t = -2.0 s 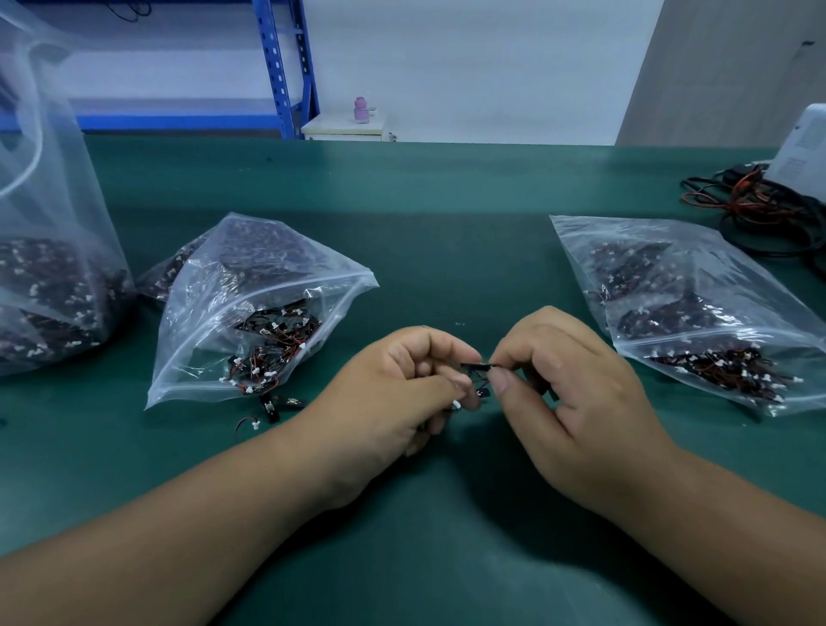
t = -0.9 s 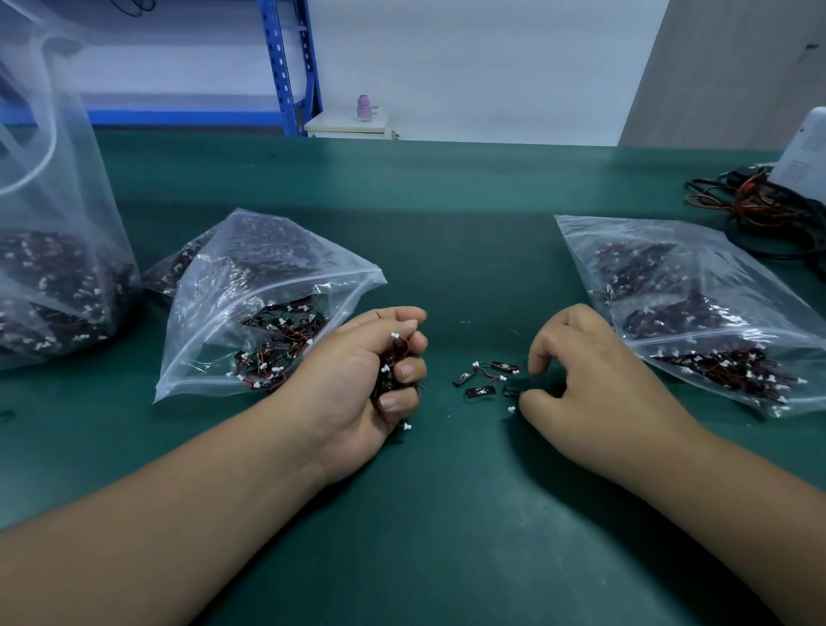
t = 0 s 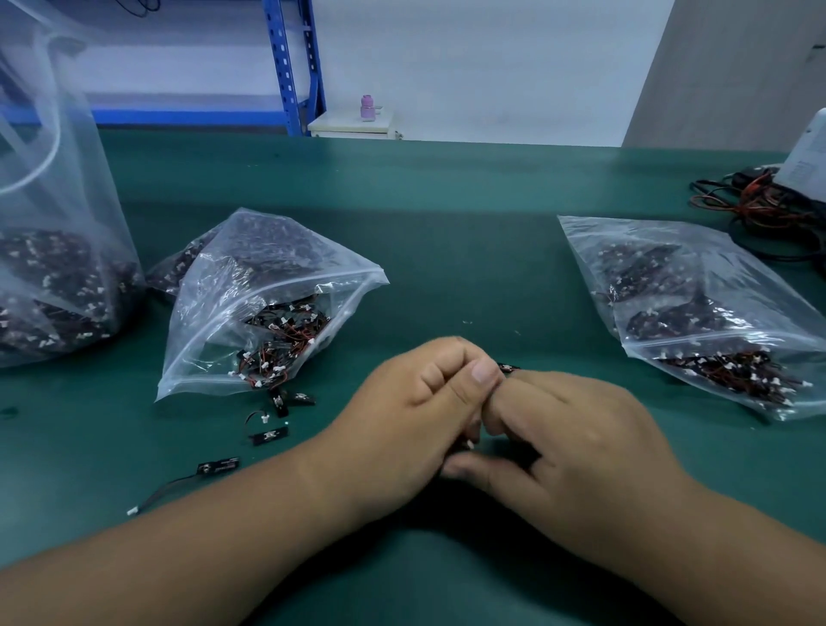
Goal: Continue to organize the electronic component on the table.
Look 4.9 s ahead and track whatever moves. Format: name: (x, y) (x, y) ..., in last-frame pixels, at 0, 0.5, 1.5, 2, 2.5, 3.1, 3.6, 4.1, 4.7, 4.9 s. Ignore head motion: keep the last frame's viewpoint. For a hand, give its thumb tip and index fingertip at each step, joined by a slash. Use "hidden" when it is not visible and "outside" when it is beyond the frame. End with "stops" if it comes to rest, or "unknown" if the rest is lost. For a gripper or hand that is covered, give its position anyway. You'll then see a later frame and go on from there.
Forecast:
black component with wire: hidden hidden (538, 375) (482, 435) (487, 438) stops
left hand: (495, 362)/(496, 393) (499, 367)/(503, 398) (484, 368)/(481, 380) (414, 313)/(419, 317) (467, 365)/(489, 363) (479, 351)/(502, 375) (482, 352)/(493, 386) (410, 307)/(426, 319) (415, 310)/(431, 323) (416, 310)/(432, 323)
right hand: (444, 448)/(495, 438) (468, 421)/(504, 443) (556, 310)/(565, 347) (488, 377)/(520, 396) (513, 343)/(525, 364) (464, 408)/(463, 396) (495, 364)/(502, 388) (538, 345)/(553, 369) (519, 402)/(559, 409) (527, 428)/(563, 415)

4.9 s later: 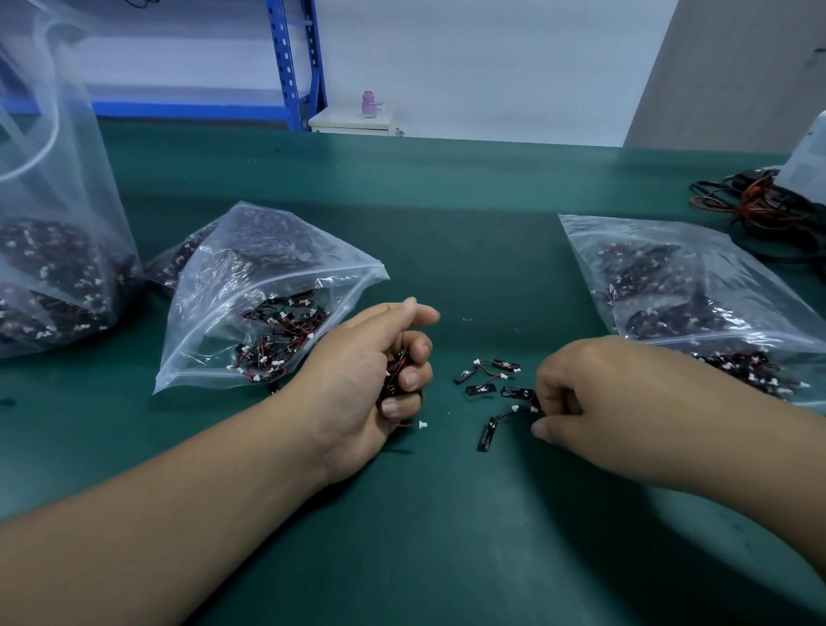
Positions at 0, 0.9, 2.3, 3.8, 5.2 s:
small bunch of wired components: (394, 378) (419, 386) (403, 383) (396, 391) hidden
left hand: (415, 305)/(432, 319) (445, 330)/(461, 341) (427, 308)/(447, 325) (423, 312)/(435, 331) (493, 345)/(512, 384)
right hand: (525, 425)/(561, 412) (534, 447)/(555, 409) (551, 311)/(529, 292) (518, 359)/(543, 386) (489, 407)/(473, 400)

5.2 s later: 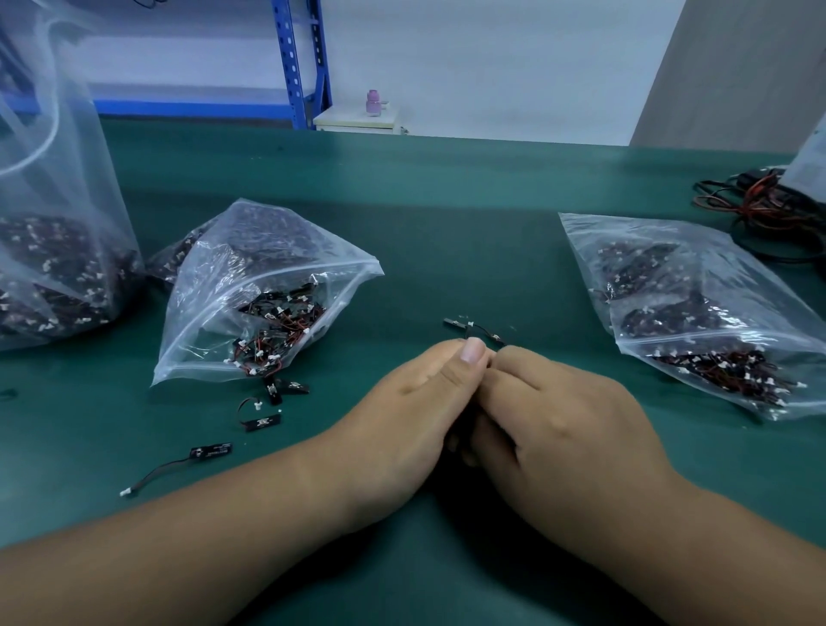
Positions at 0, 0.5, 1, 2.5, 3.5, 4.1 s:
small bunch of wired components: hidden hidden (451, 415) (448, 389) (424, 398) (374, 373)
black component with wire: hidden hidden (511, 349) (499, 403) stops
black component with wire: hidden hidden hidden hidden (527, 336) (474, 381)
left hand: (483, 340)/(505, 380) (482, 350)/(488, 396) (482, 362)/(489, 385) (473, 361)/(456, 334) (453, 340)/(461, 345) (385, 303)/(404, 319)
right hand: (480, 403)/(465, 395) (472, 379)/(474, 394) (528, 326)/(526, 352) (520, 340)/(510, 350) (543, 327)/(533, 338) (611, 293)/(575, 245)

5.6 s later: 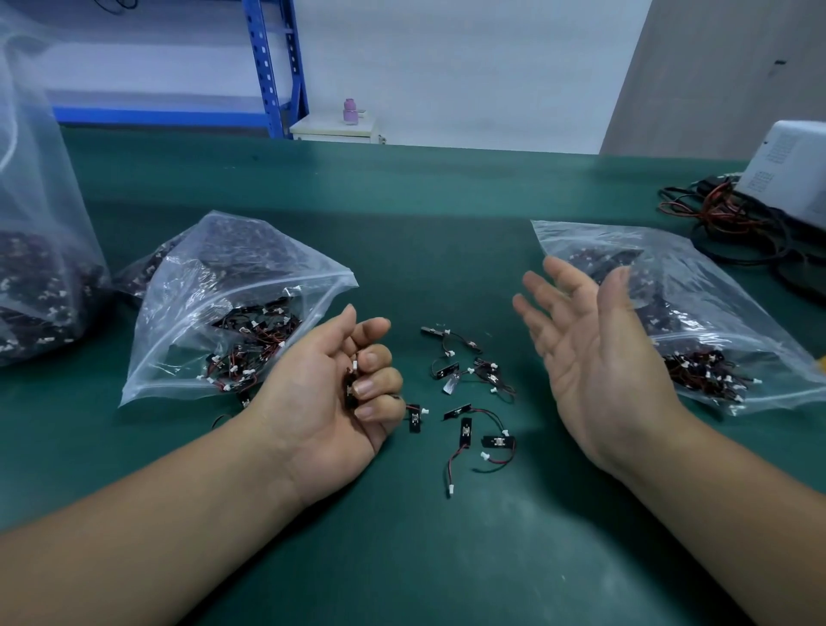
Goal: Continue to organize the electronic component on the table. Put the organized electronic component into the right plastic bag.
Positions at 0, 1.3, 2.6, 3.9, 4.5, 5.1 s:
small bunch of wired components: (352, 385) (398, 401) hidden hidden hidden hidden
large bunch of wired components: (248, 351) (248, 351) (248, 351) (298, 338) (328, 361) (380, 403)
left hand: (359, 309)/(384, 328) (420, 348)/(433, 359) (489, 464)/(482, 463) (311, 341)/(300, 334) (350, 344)/(332, 353) (395, 344)/(387, 354)
right hand: (612, 274)/(530, 257) (500, 401)/(538, 404) (658, 337)/(665, 362) (281, 511)/(266, 413) (358, 396)/(351, 401) (385, 389)/(369, 354)

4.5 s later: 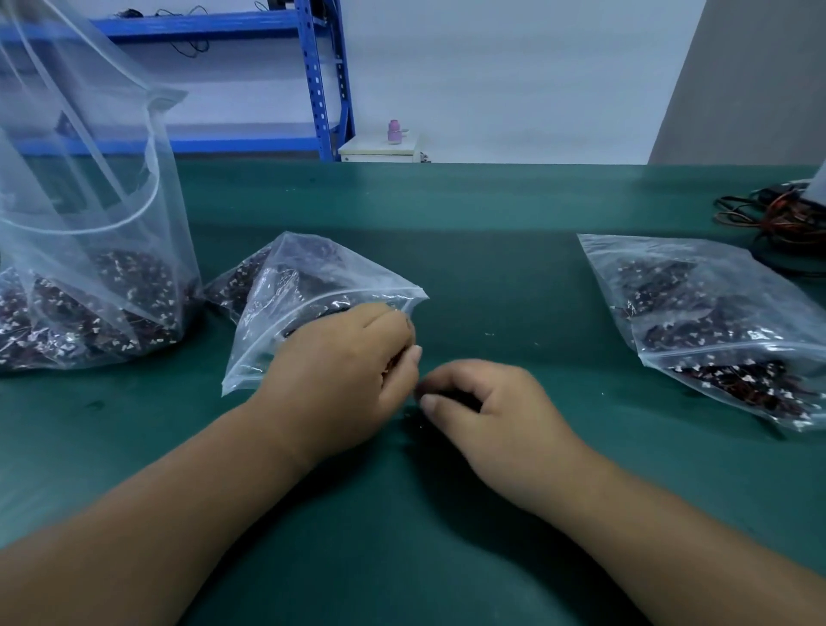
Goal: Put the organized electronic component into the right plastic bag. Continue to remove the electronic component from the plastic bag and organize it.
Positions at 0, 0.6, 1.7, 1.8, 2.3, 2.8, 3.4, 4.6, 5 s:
large bunch of wired components: (392, 364) (439, 403) (451, 405) (451, 404) (422, 439) (415, 431) (408, 422) (438, 401) (431, 406)
left hand: (414, 349)/(396, 357) (453, 350)/(445, 358) (452, 409)/(482, 390) (455, 409)/(482, 387) (408, 296)/(445, 318) (388, 286)/(428, 327) (426, 296)/(446, 341) (421, 321)/(502, 352) unknown
right hand: (419, 396)/(412, 400) (444, 390)/(429, 359) (454, 373)/(455, 386) (457, 371)/(458, 384) (391, 519)/(385, 366) (329, 468)/(375, 361) (400, 434)/(410, 419) (423, 364)/(426, 370) (441, 350)/(419, 340)

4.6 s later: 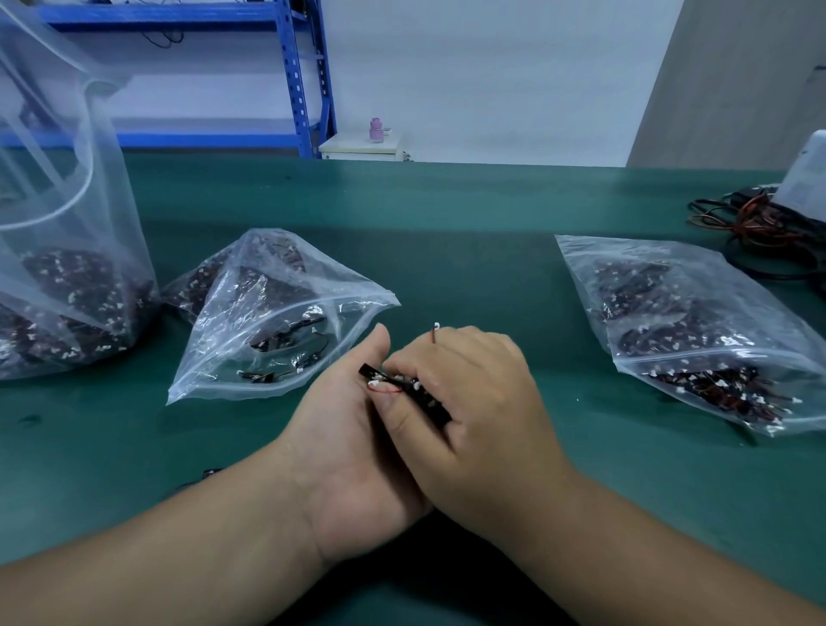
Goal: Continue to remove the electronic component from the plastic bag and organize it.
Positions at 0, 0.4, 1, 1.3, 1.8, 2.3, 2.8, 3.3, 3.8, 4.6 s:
large bunch of wired components: (403, 413) (393, 420) (395, 423) (379, 407) (350, 387) (338, 373) (340, 376) (353, 383) (366, 388) (353, 370)
black component with wire: (372, 374) (381, 365) (447, 309) (472, 310) (472, 363) (463, 367) stops
black component with wire: hidden hidden hidden hidden (393, 455) (393, 455) (425, 426) (450, 388) stops
right hand: (386, 375)/(391, 380) (404, 360)/(384, 348) (465, 316)/(431, 326) (483, 312)/(484, 348) (479, 330)/(513, 370) (400, 473)/(406, 442) (441, 421)/(445, 427) (520, 349)/(501, 332) (519, 354)/(492, 296) (478, 391)/(462, 374)

